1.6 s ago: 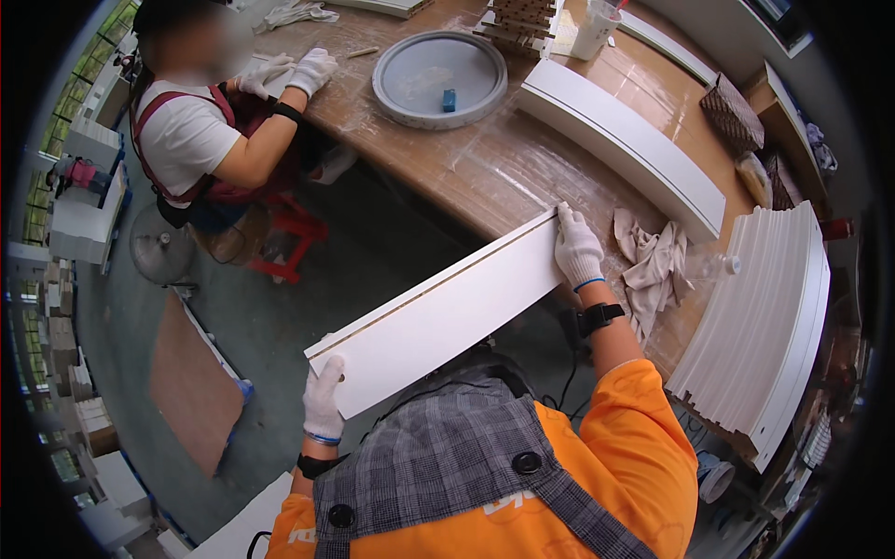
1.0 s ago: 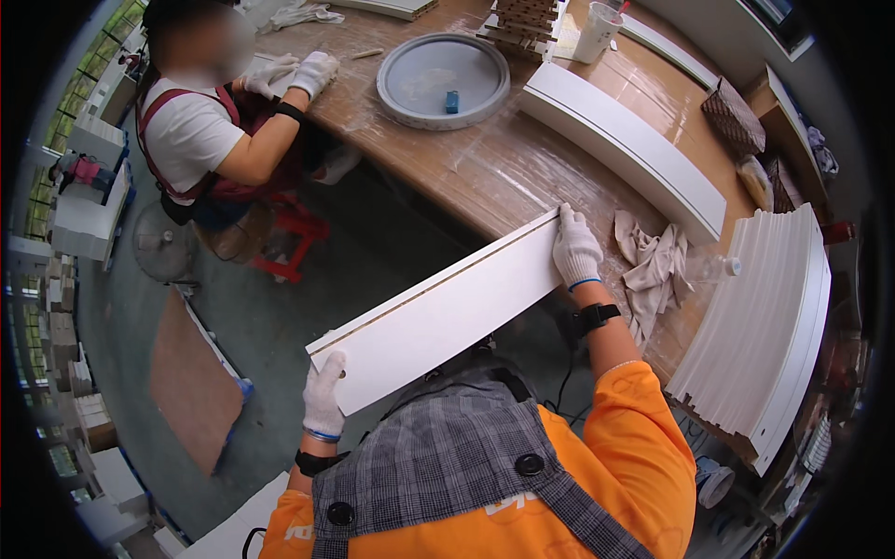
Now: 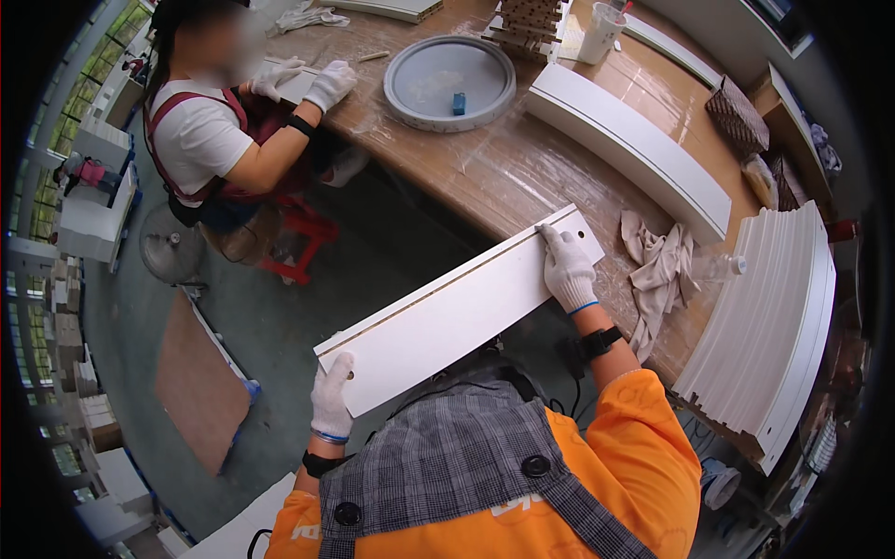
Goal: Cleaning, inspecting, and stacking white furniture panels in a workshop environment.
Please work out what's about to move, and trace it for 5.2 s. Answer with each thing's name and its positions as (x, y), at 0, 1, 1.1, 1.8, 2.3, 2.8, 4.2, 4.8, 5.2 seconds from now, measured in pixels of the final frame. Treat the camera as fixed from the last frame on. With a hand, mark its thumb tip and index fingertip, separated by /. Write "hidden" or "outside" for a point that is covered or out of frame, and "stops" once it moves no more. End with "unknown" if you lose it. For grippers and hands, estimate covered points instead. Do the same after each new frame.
white grooved furniture panel: (453, 307) (454, 308) (454, 309) (460, 306) (452, 315) (454, 328) (446, 330) stops
small metal scraper blade: (541, 232) (543, 229) (543, 228) (492, 256) (449, 280) (529, 235) hidden (395, 325) (392, 329)
right hand: (550, 252)/(545, 229) (554, 248)/(549, 226) (554, 248)/(549, 226) (577, 221)/(576, 207) (483, 291)/(474, 270) (510, 265)/(513, 240) (409, 363)/(385, 325) (405, 358)/(392, 326) (407, 359)/(392, 331)

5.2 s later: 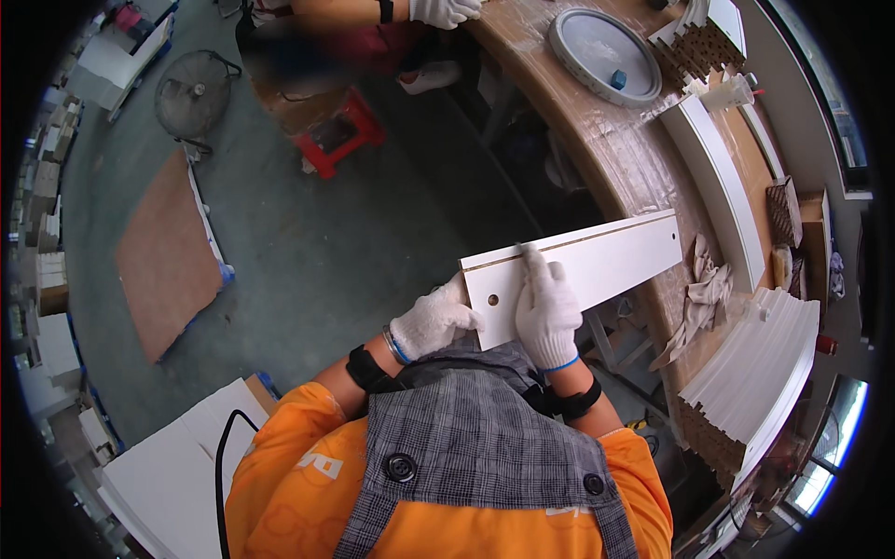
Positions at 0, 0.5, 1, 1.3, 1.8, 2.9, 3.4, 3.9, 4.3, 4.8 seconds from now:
white grooved furniture panel: (585, 270) (585, 269) (584, 271) (584, 269) (580, 270) (583, 253) (580, 254) (562, 250) (546, 249) (544, 249)
small metal scraper blade: (522, 247) hidden hidden hidden (578, 229) (535, 240) (544, 224) (580, 216) (620, 221) (665, 212)
left hand: (476, 323)/(493, 269) (477, 324)/(495, 269) (478, 326)/(492, 263) (475, 325)/(491, 268) (474, 321)/(499, 269) (403, 221)/(492, 230) (394, 229)/(481, 237) (442, 248)/(454, 243) (431, 252)/(437, 251) (430, 267)/(431, 257)
right hand: (524, 285)/(523, 249) (517, 288)/(518, 246) (498, 298)/(496, 258) (483, 302)/(480, 262) (556, 258)/(567, 224) (545, 281)/(533, 249) (565, 253)/(557, 230) (591, 247)/(588, 223) (639, 241)/(635, 223) (672, 224)/(666, 229)

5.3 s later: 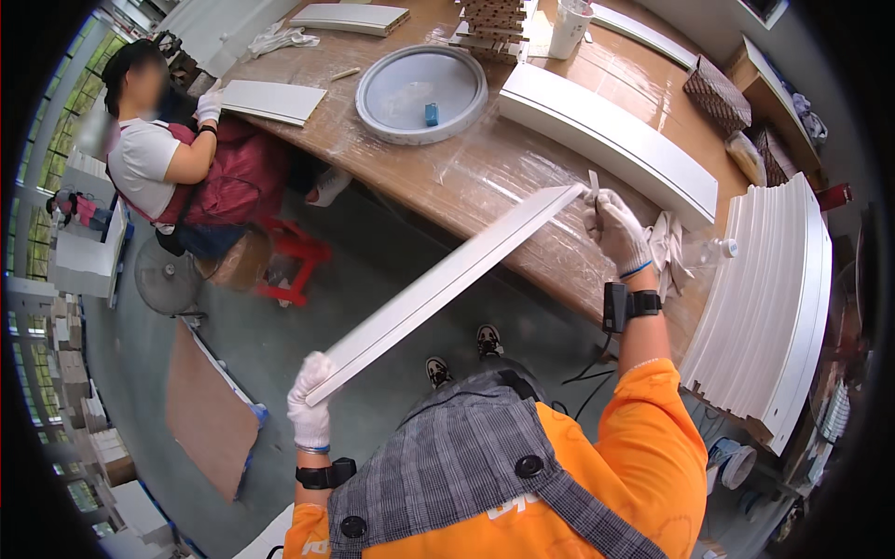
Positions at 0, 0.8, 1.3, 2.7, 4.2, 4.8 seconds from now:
white grooved furniture panel: (450, 279) (445, 299) (446, 300) (431, 322) (410, 319) (444, 298)
small metal scraper blade: (593, 183) (564, 202) (545, 188) (386, 343) (349, 358) hidden
left hand: (325, 382)/(314, 363) (310, 371)/(334, 360) (333, 372)/(348, 365) (302, 377)/(353, 356) (284, 366)/(336, 340) (322, 355)/(339, 347)
right hand: (599, 197)/(589, 202) (561, 215)/(558, 207) (549, 205)/(547, 195) (436, 338)/(419, 317) (379, 378)/(360, 366) (480, 285)/(474, 271)

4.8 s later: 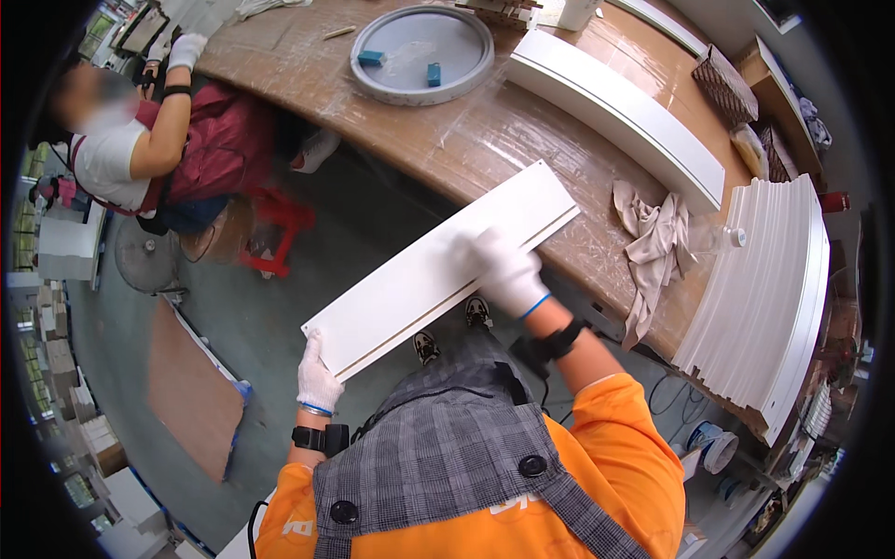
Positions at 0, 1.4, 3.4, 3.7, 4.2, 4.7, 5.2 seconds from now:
white grooved furniture panel: (441, 270) (384, 242) (326, 207) (330, 199) (303, 207) (302, 224) (297, 230)
small blue block: (434, 74) (434, 74) (344, 3) (374, 18) (190, 165) (199, 185) (194, 187)
left hand: (309, 332)/(328, 323) (275, 285)/(289, 270) (261, 263)/(277, 212) (266, 245)/(284, 209) (252, 238)/(268, 203) (258, 252)/(265, 210) (255, 253)/(266, 208)
right hand: (482, 258)/(475, 242) (434, 73)/(461, 72) outside (402, 10)/outside (249, 168)/(203, 140) (266, 180)/(209, 161) (264, 180)/(208, 159)

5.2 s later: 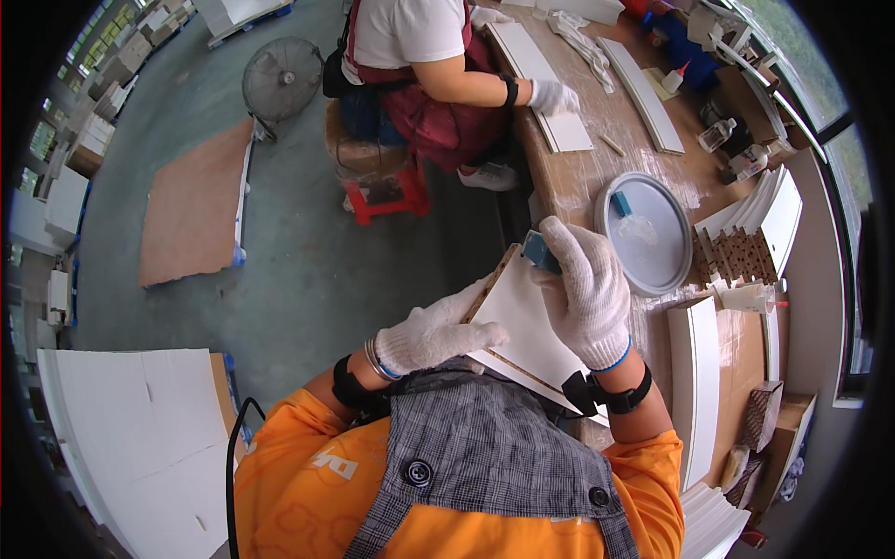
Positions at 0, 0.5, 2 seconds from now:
small blue block: (540, 252) (539, 251) (553, 232)

